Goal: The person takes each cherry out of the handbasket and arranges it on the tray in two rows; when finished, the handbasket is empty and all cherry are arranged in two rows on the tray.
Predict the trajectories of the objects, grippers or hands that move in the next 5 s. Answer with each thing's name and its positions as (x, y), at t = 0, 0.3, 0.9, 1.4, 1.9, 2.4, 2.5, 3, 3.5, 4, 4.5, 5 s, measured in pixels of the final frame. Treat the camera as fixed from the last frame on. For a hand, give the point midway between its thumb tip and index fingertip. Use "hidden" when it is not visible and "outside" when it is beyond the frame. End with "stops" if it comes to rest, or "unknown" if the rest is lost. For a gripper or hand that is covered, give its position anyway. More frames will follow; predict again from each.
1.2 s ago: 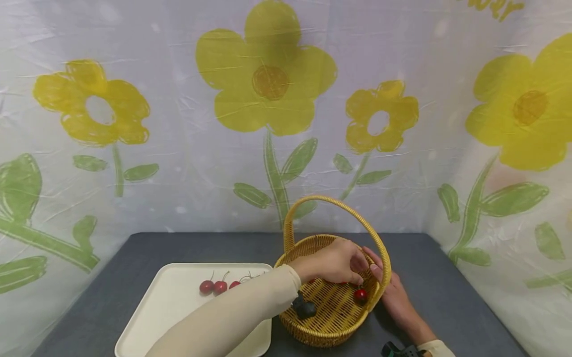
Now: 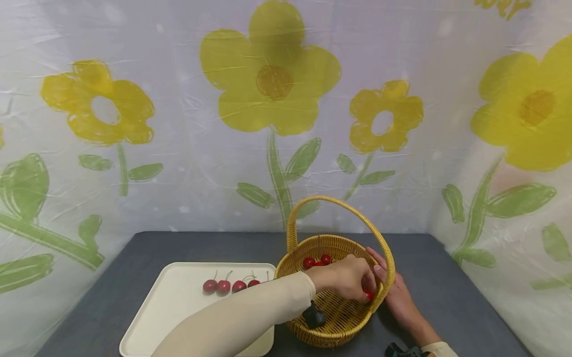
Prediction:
red cherry: (368, 296) (366, 288) (321, 277) (279, 279) (213, 274) (188, 283) (188, 283) (195, 286) stops
left hand: (361, 296) (361, 289) (321, 276) (276, 276) (212, 271) (188, 280) (190, 280) (195, 281) (194, 274) (253, 258) (311, 266) (309, 275)

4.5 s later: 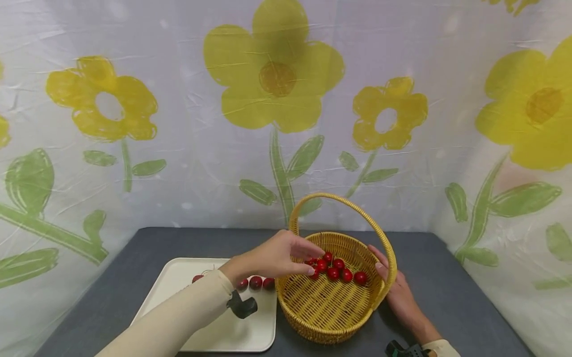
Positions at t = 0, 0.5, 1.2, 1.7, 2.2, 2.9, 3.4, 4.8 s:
red cherry: (314, 274) (313, 276) (311, 279) (331, 283) (299, 281) (200, 282) (184, 275) (186, 283)
left hand: (313, 263) (311, 272) (306, 274) (325, 282) (295, 281) (197, 280) (182, 272) (186, 281)

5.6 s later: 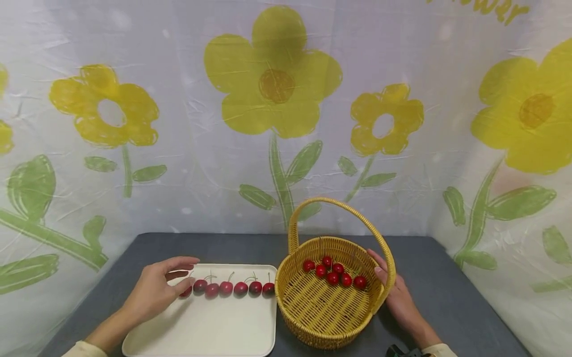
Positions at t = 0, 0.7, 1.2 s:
left hand: (194, 270) (296, 255) (332, 251)

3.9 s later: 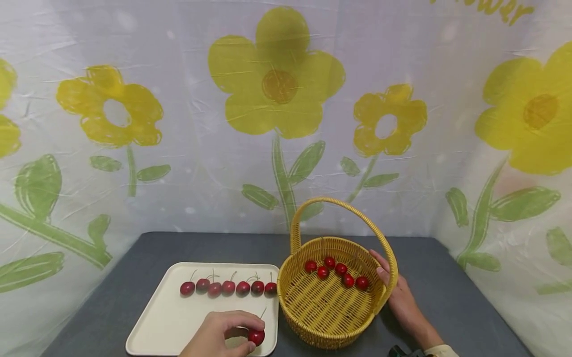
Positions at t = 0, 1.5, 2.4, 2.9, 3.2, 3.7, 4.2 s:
red cherry: (256, 336) (266, 342) (264, 337) stops
left hand: (256, 332) (267, 338) (258, 303) (306, 269) (336, 255) (351, 265) (341, 283)

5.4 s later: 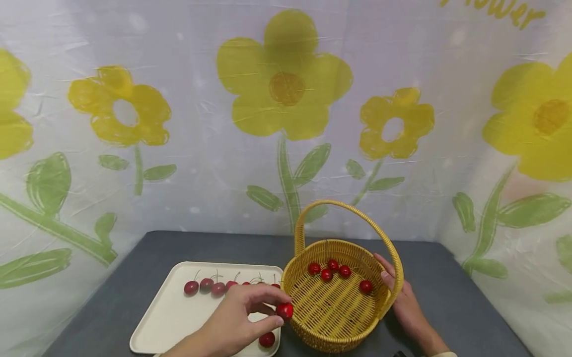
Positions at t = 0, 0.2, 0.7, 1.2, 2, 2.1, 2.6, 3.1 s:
red cherry: (284, 310) (256, 319) (236, 331) (249, 339) stops
left hand: (281, 307) (255, 317) (238, 332) (249, 338) (254, 312) (261, 304) (307, 261) (356, 248)

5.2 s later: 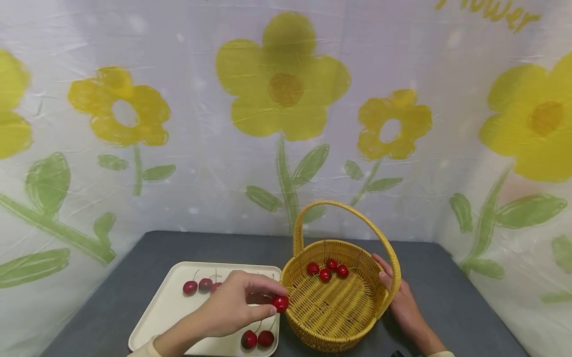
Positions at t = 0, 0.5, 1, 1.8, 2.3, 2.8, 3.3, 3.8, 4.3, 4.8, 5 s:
red cherry: (280, 303) (222, 331) (228, 339) (232, 338) stops
red cherry: (325, 275) (325, 275) (325, 275) (325, 275) (325, 275) (325, 275) (325, 275) (325, 275) (325, 275) (313, 300) (312, 303)
left hand: (278, 300) (221, 330) (224, 336) (232, 325) (282, 274) (325, 250) (326, 269) (323, 272) (328, 274) (306, 298) (302, 302)

